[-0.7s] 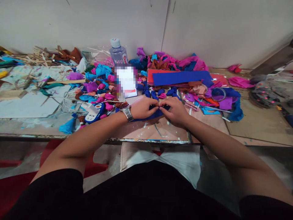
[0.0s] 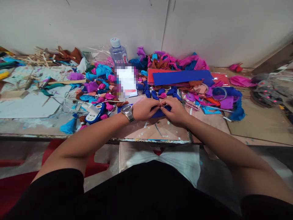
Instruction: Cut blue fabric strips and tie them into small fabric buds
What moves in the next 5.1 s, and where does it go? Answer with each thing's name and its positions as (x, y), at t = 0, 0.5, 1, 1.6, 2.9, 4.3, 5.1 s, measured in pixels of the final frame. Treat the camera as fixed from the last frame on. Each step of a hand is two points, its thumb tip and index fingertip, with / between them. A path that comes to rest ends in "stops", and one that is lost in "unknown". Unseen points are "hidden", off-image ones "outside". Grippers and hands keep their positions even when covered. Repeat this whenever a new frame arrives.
dark blue fabric strip: (157, 114) (157, 114) (158, 114) (157, 115) (152, 117) (146, 118) (152, 116)

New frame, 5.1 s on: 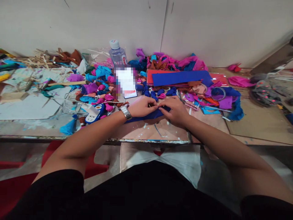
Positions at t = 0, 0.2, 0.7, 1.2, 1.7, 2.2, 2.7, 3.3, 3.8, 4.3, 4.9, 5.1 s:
dark blue fabric strip: (151, 116) (152, 116) (155, 115) (158, 113) (159, 114) (159, 114) (160, 115) (161, 114) (159, 113) (159, 110) (156, 108) (156, 107)
left hand: (178, 106)/(176, 108) (178, 105)/(176, 109) (179, 105)/(178, 107) (178, 104)/(178, 106) (178, 105)/(177, 106) (178, 105)/(177, 106) (178, 107)/(178, 107) (178, 107)/(178, 108) (177, 106)/(177, 106) (177, 106)/(176, 105) (169, 101)/(170, 102) (167, 101)/(170, 101)
right hand: (180, 107)/(178, 106) (180, 107)/(178, 106) (180, 106)/(179, 106) (180, 105)/(179, 105) (180, 105)/(179, 106) (180, 106)/(179, 106) (181, 106)/(179, 107) (181, 106)/(180, 108) (181, 106)/(179, 107) (183, 104)/(183, 105) (184, 103)/(184, 104) (185, 102)/(185, 103)

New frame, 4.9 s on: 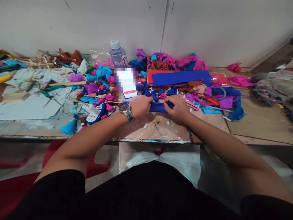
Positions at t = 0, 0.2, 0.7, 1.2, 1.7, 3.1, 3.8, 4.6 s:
dark blue fabric strip: (157, 108) (157, 107) (159, 113) (158, 113) (158, 112) (147, 120) (147, 120) (144, 121)
left hand: (170, 101)/(170, 102) (168, 101)/(170, 101) (178, 107)/(177, 106) (177, 106)/(176, 108) (173, 105)/(173, 106) (177, 108)/(176, 111) (176, 109)/(174, 113) (179, 106)/(174, 112)
right hand: (184, 103)/(184, 104) (186, 102)/(185, 103) (181, 107)/(180, 107) (181, 107)/(180, 107) (183, 106)/(183, 107) (180, 108)/(178, 108) stops

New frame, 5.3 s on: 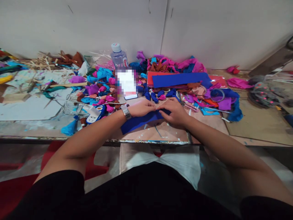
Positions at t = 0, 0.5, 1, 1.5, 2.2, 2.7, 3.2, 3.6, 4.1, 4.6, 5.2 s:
dark blue fabric strip: (144, 121) (145, 121) (157, 115) (159, 114) (158, 114) (155, 116) (151, 118) (151, 119) (146, 121) stops
left hand: (178, 107)/(172, 113) (179, 108)/(172, 114) (178, 107)/(177, 109) (178, 107)/(178, 108) (179, 107)/(177, 109) (177, 109)/(176, 112) (174, 110)/(174, 114) (174, 111)/(173, 114) (175, 112)/(175, 114) (177, 108)/(174, 113) (178, 110)/(174, 114)
right hand: (180, 110)/(177, 109) (179, 110)/(177, 111) (179, 109)/(179, 109) (181, 108)/(179, 108) (181, 108)/(181, 109) (182, 110)/(182, 111) (182, 111)/(183, 112) (182, 111)/(182, 112) (179, 111)/(178, 112) stops

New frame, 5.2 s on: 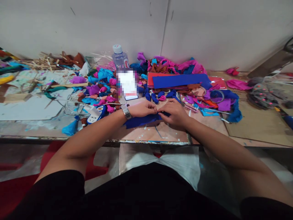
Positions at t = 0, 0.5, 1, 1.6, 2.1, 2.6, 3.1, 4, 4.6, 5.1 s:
dark blue fabric strip: (145, 120) (145, 120) (145, 120) (145, 119) (147, 118) (156, 115) (156, 113) stops
right hand: (179, 112)/(177, 112) (179, 111)/(177, 112) (180, 110)/(178, 110) (181, 110)/(177, 110) (180, 109)/(177, 109) (180, 108)/(179, 108) (180, 107)/(179, 108) (181, 108)/(180, 109) (183, 107)/(182, 108) (183, 109)/(183, 110)

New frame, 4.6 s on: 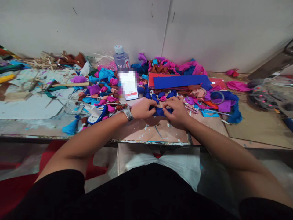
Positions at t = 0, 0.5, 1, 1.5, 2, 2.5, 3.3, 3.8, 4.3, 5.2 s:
dark blue fabric strip: (159, 112) (158, 114) (156, 116) (149, 119) (146, 118) (148, 118) (158, 114) stops
left hand: (175, 108)/(175, 109) (175, 109)/(175, 111) (176, 110)/(176, 112) (176, 110)/(175, 113) (180, 107)/(176, 112) (181, 108)/(177, 112) (180, 109)/(179, 112) (180, 111)/(176, 112) (179, 110)/(178, 112) (176, 107)/(173, 112)
right hand: (183, 108)/(183, 108) (183, 109)/(184, 110) (180, 111)/(179, 111) (180, 110)/(178, 109) (180, 109)/(178, 108) (180, 109)/(179, 109) (181, 109)/(181, 110) (181, 109)/(181, 109) (181, 109)/(181, 109) (188, 98)/(187, 100)

